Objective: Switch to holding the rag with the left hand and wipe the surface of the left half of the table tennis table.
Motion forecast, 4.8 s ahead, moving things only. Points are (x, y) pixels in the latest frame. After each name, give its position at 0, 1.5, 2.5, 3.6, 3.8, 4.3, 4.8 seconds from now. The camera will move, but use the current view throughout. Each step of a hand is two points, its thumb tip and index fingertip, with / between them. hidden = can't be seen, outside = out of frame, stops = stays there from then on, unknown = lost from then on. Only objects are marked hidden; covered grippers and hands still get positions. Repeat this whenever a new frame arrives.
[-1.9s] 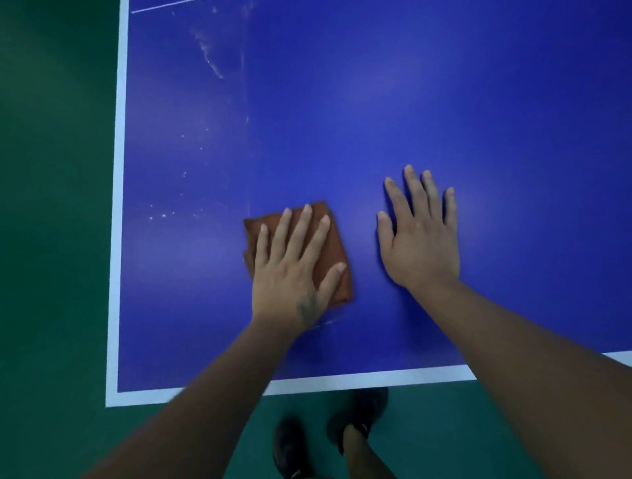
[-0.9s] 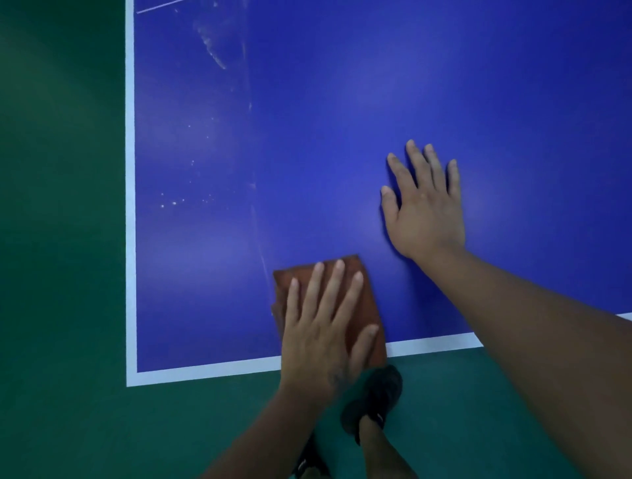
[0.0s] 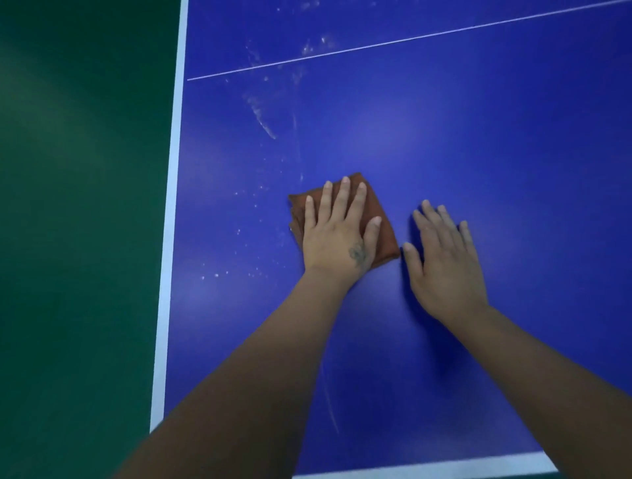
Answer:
brown folded rag: (344, 225) (261, 92) (259, 87) (297, 119) (313, 155) (306, 122) (311, 128)
left hand: (372, 217)/(356, 184) (281, 81)/(265, 62) (280, 77)/(269, 54) (322, 115)/(317, 90) (335, 150)/(337, 130) (327, 110)/(322, 89) (337, 115)/(325, 92)
right hand: (412, 242)/(421, 212) (381, 132)/(398, 111) (372, 108)/(387, 88) (371, 107)/(389, 87) (371, 107)/(389, 87) (371, 109)/(389, 87) (384, 113)/(389, 94)

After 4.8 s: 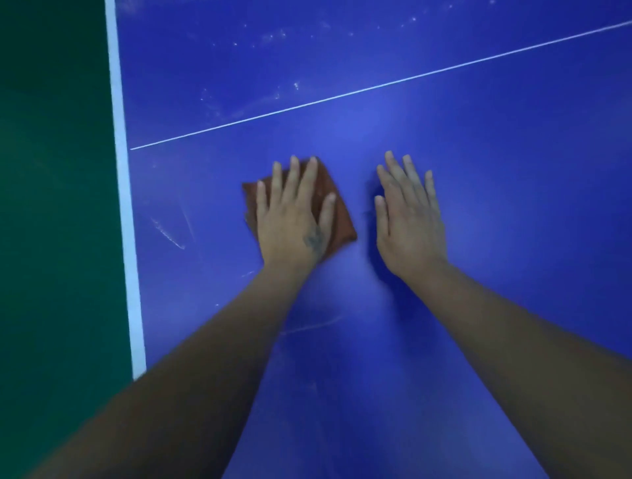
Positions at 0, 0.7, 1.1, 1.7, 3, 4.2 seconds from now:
brown folded rag: (298, 210) (321, 266) (310, 172) (342, 306) (262, 205) (326, 467)
left hand: (329, 196)/(310, 164) (353, 265)/(348, 226) (332, 146)/(328, 126) (374, 320)/(389, 289) (292, 222)/(287, 185) (341, 461)/(325, 435)
right hand: (386, 197)/(388, 168) (424, 303)/(437, 267) (424, 301)/(438, 267) (424, 301)/(439, 267) (426, 346)/(448, 310) (467, 445)/(468, 392)

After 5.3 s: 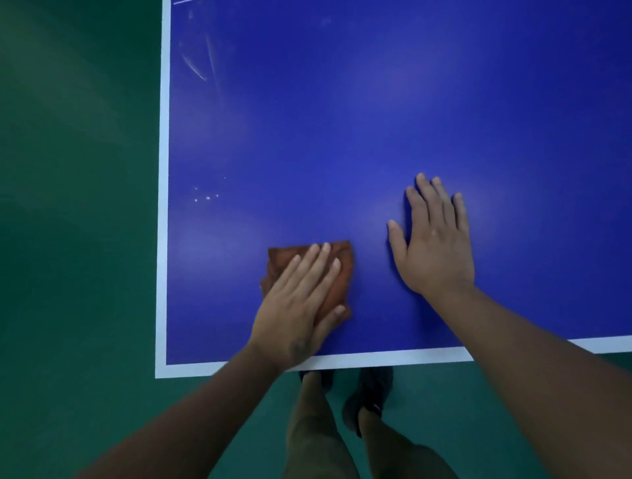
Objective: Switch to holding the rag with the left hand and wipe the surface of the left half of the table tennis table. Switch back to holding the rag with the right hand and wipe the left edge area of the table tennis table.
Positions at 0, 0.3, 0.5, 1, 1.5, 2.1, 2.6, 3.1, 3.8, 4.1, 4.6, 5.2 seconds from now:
brown folded rag: (308, 283) (286, 216) (279, 211) (323, 341) (299, 247) (341, 261) (338, 210) (304, 135) (313, 19) (241, 4) (263, 9) outside
left hand: (341, 300)/(333, 258) (306, 227)/(299, 194) (312, 229)/(299, 184) (356, 369)/(359, 324) (332, 265)/(324, 222) (352, 284)/(355, 240) (170, 233)/(153, 222) (170, 132)/(149, 115) (188, 104)/(157, 88) stops
right hand: (399, 219)/(421, 187) (398, 219)/(420, 187) (398, 219)/(420, 187) (398, 220)/(420, 188) (399, 221)/(420, 188) (372, 237)/(373, 207) (322, 230)/(335, 184) (281, 137)/(313, 107) (288, 25)/outside (217, 15)/outside (233, 12)/outside outside

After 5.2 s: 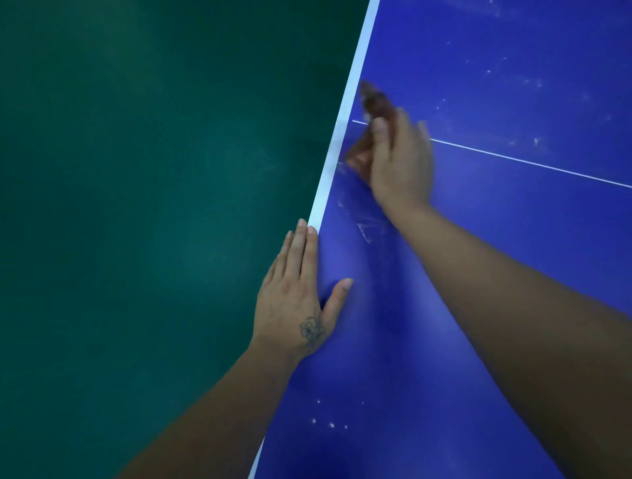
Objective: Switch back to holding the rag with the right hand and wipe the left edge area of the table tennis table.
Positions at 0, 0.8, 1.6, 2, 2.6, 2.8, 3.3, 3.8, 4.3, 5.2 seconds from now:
brown folded rag: (380, 141) (347, 177) (400, 176) (320, 200) (457, 245) (386, 254) (341, 253) (380, 336) (346, 373) (332, 408)
left hand: (344, 279)/(308, 230) (343, 276)/(306, 231) (344, 279)/(304, 232) (336, 286)/(276, 241) (343, 329)/(285, 271) (338, 329)/(285, 272) (276, 346)/(240, 287) (336, 264)/(318, 212) (380, 231)/(384, 187) (386, 217)/(390, 180)
right hand: (385, 120)/(385, 121) (314, 176)/(305, 163) (374, 185)/(391, 143) (305, 191)/(304, 174) (424, 245)/(447, 206) (354, 257)/(373, 215) (340, 246)/(340, 216) (359, 350)/(363, 300) (356, 390)/(343, 352) (322, 420)/(309, 397)

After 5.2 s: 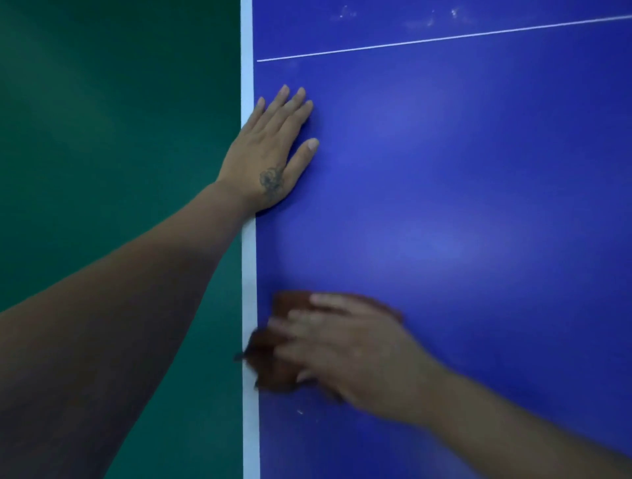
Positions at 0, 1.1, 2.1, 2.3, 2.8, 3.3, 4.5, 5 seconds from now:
brown folded rag: (311, 344) (478, 336) (373, 300) (334, 277) outside outside outside (487, 415)
left hand: (311, 139)/(305, 102) (340, 240)/(329, 187) (273, 259)/(268, 221) (220, 291)/(216, 251) (309, 310)/(302, 262) (324, 309)/(317, 258) (333, 375)/(325, 324) (335, 377)/(327, 323)
right hand: (302, 357)/(285, 341) (471, 336)/(451, 289) (354, 322)/(331, 287) (300, 303)/(285, 265) outside outside outside (459, 432)/(443, 374)

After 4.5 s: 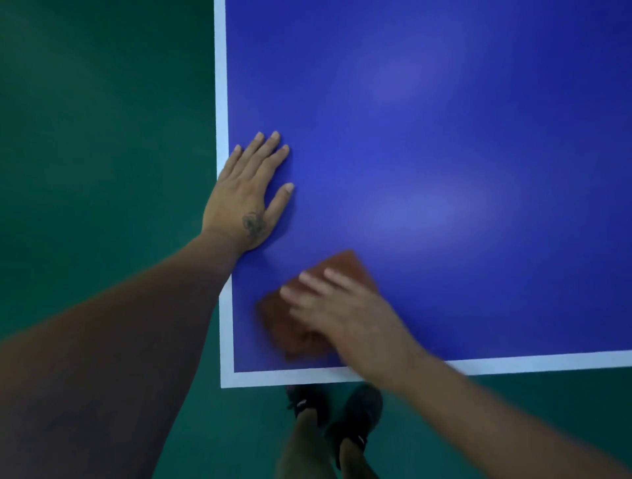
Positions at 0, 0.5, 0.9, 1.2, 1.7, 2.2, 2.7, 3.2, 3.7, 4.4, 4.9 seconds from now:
brown folded rag: (318, 306) (399, 199) (351, 371) (444, 229) (371, 346) (394, 312) (233, 333) (392, 220) (241, 213) (400, 184) (253, 104)
left hand: (286, 180)/(280, 142) (287, 181)/(281, 142) (286, 182)/(281, 143) (289, 182)/(282, 143) (287, 182)/(282, 145) (284, 184)/(278, 144) (283, 182)/(277, 143) (278, 178)/(280, 146) (194, 158)/(199, 146) (267, 109)/(267, 69) (231, 71)/(251, 56)
right hand: (319, 318)/(292, 307) (378, 213)/(368, 174) (343, 385)/(325, 386) (449, 219)/(444, 187) (355, 356)/(363, 312) (387, 303)/(412, 274) (201, 339)/(220, 303) (381, 210)/(401, 192) (200, 222)/(210, 187) (373, 175)/(423, 157) (223, 114)/(250, 81)

